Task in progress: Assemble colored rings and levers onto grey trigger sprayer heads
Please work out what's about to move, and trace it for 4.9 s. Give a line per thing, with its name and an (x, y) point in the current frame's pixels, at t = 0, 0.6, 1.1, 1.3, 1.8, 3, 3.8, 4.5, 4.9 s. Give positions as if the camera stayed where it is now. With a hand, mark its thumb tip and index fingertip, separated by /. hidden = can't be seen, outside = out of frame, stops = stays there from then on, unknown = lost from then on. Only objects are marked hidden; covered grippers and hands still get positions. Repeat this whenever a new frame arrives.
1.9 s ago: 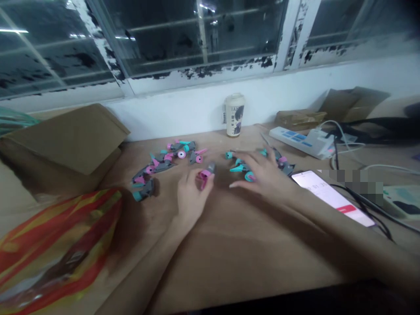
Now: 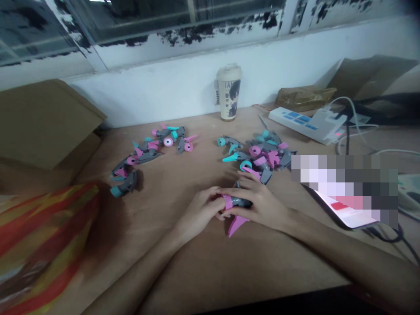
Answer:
grey sprayer head with pink collar and lever: (236, 207) (238, 205) (239, 203) (242, 197) (237, 195) (238, 198) (238, 198) (250, 202) (252, 214)
white ring gasket: hidden hidden hidden (216, 187) (229, 191) (232, 195) (241, 194) (249, 193) (250, 207)
left hand: (228, 201)/(231, 200) (227, 199)/(227, 201) (225, 201)/(227, 205) (212, 191)/(213, 194) (227, 191)/(227, 197) (231, 199)/(232, 195) (228, 197)/(230, 197) (232, 205)/(233, 195) (242, 219)/(243, 209)
right hand: (225, 214)/(218, 194) (226, 209)/(224, 194) (227, 204)/(225, 193) (230, 200)/(228, 184) (231, 202)/(224, 183) (232, 207)/(225, 187) (231, 203)/(225, 188) (252, 170)/(237, 193) (246, 180)/(237, 202)

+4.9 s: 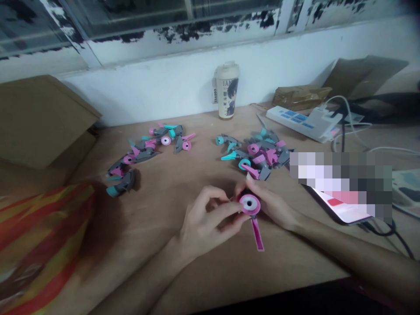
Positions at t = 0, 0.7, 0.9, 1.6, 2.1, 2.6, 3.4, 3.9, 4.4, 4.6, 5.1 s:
grey sprayer head with pink collar and lever: (251, 211) (247, 184) (250, 145) hidden hidden hidden hidden hidden hidden hidden hidden
grey sprayer head with pink collar and lever: (183, 144) (183, 144) (183, 144) (183, 144) (181, 142) (177, 161) (193, 169) (208, 176) (236, 199) (242, 203) (242, 216)
white ring gasket: hidden hidden hidden hidden hidden (176, 163) (193, 171) (208, 178) hidden hidden hidden
pile of pink, teal and grey sprayer heads: (257, 153) (257, 153) (257, 153) (246, 160) (245, 150) (222, 145) (213, 148) stops
left hand: (241, 216)/(242, 206) (186, 171)/(182, 165) (161, 169)/(150, 164) (177, 165)/(171, 155) (188, 148)/(188, 142) (180, 167)/(177, 156) (195, 178)/(192, 163) (209, 186)/(204, 169) (241, 198)/(237, 194) (247, 204)/(244, 200) (237, 217)/(238, 211)
right hand: (245, 178)/(236, 200) (230, 183)/(232, 161) (229, 157)/(242, 130) (231, 158)/(236, 141) (241, 177)/(250, 141) (234, 143)/(245, 125) (255, 167)/(265, 135) (330, 232)/(333, 206) (228, 215)/(228, 181) (241, 210)/(233, 186) (245, 218)/(232, 201)

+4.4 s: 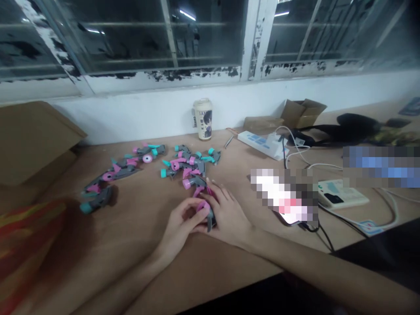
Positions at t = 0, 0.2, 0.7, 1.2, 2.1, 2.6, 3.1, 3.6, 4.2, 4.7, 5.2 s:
grey sprayer head with pink collar and lever: (207, 211) (211, 213) (211, 224) (214, 223) (214, 219) (217, 218) (215, 222) (217, 223) (218, 223) stops
white ring gasket: hidden hidden hidden hidden hidden (191, 200) (204, 214) (210, 222) stops
left hand: (207, 209)/(206, 206) (211, 213)/(210, 211) (205, 227)/(207, 221) (200, 227)/(207, 221) (202, 221)/(207, 222) (187, 208)/(189, 212) (202, 211)/(201, 220) (205, 218)/(202, 220) (205, 227)/(207, 225) (207, 227)/(207, 224) (208, 226)/(210, 224)
right hand: (198, 226)/(199, 195) (210, 220)/(204, 199) (215, 230)/(204, 213) (214, 226)/(206, 215) (214, 223)/(209, 211) (214, 221)/(214, 212) (210, 227)/(204, 206) (210, 228)/(205, 211) (209, 228)/(205, 213) (210, 229)/(205, 214) (213, 231)/(209, 216)

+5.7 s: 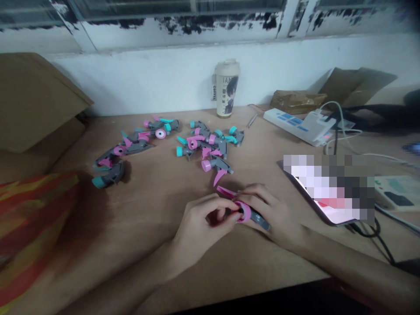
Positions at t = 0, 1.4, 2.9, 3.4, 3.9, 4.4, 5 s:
grey sprayer head with pink collar and lever: (249, 214) (254, 162) (252, 153) stops
grey sprayer head with teal collar and lever: (109, 175) (139, 180) (231, 173) (236, 169) (237, 174) (231, 190) (233, 184)
pile of pink, teal and grey sprayer heads: (208, 146) (208, 146) (208, 146) (217, 138) (222, 139) stops
left hand: (236, 214)/(238, 215) (152, 187)/(144, 174) (209, 198)/(201, 178) (218, 165)/(203, 136) (207, 172)/(207, 163) (216, 194)/(217, 179) (222, 193)/(223, 183)
right hand: (239, 218)/(235, 203) (247, 167)/(244, 155) (229, 157)/(226, 167) (233, 155)/(230, 164) (235, 154)/(230, 168) (225, 165)/(227, 185) (233, 160)/(230, 182)

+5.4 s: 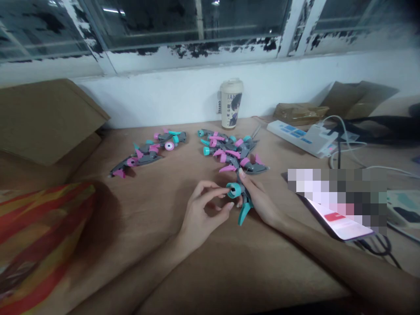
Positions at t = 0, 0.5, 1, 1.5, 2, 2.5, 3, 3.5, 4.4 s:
grey sprayer head with teal collar and lever: (240, 196) (242, 200) (242, 202) (241, 203) (240, 198) (238, 205) (236, 209) (234, 209) (232, 201)
left hand: (229, 205)/(234, 194) (229, 205)/(235, 194) (231, 208)/(234, 195) (230, 205)/(233, 200) (225, 202)/(231, 193) (224, 203)/(220, 201) (222, 211)/(231, 199) (224, 207)/(227, 203) (224, 199)/(223, 193)
right hand: (242, 173)/(236, 192) (238, 175)/(236, 198) (234, 178)/(238, 201) (232, 178)/(235, 201) (236, 174)/(235, 195) (234, 181)/(234, 197) (230, 185)/(232, 201) (228, 192)/(221, 186) (225, 204)/(217, 189)

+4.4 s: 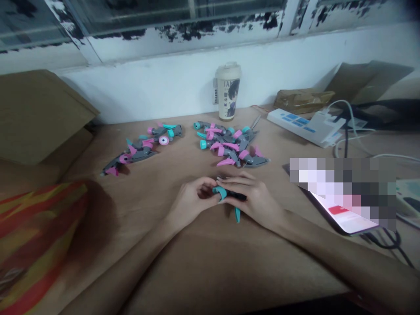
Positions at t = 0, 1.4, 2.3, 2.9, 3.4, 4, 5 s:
white ring gasket: hidden hidden (215, 183) (218, 188) stops
left hand: (221, 195)/(220, 189) (214, 194)/(217, 197) (210, 180)/(212, 189) (216, 189)/(214, 187) (218, 194)/(218, 193) (218, 194)/(218, 191) (214, 187)/(214, 195)
right hand: (223, 201)/(213, 185) (226, 194)/(223, 183) (221, 192)/(218, 180) (220, 198)/(215, 182) (219, 200)/(215, 184) stops

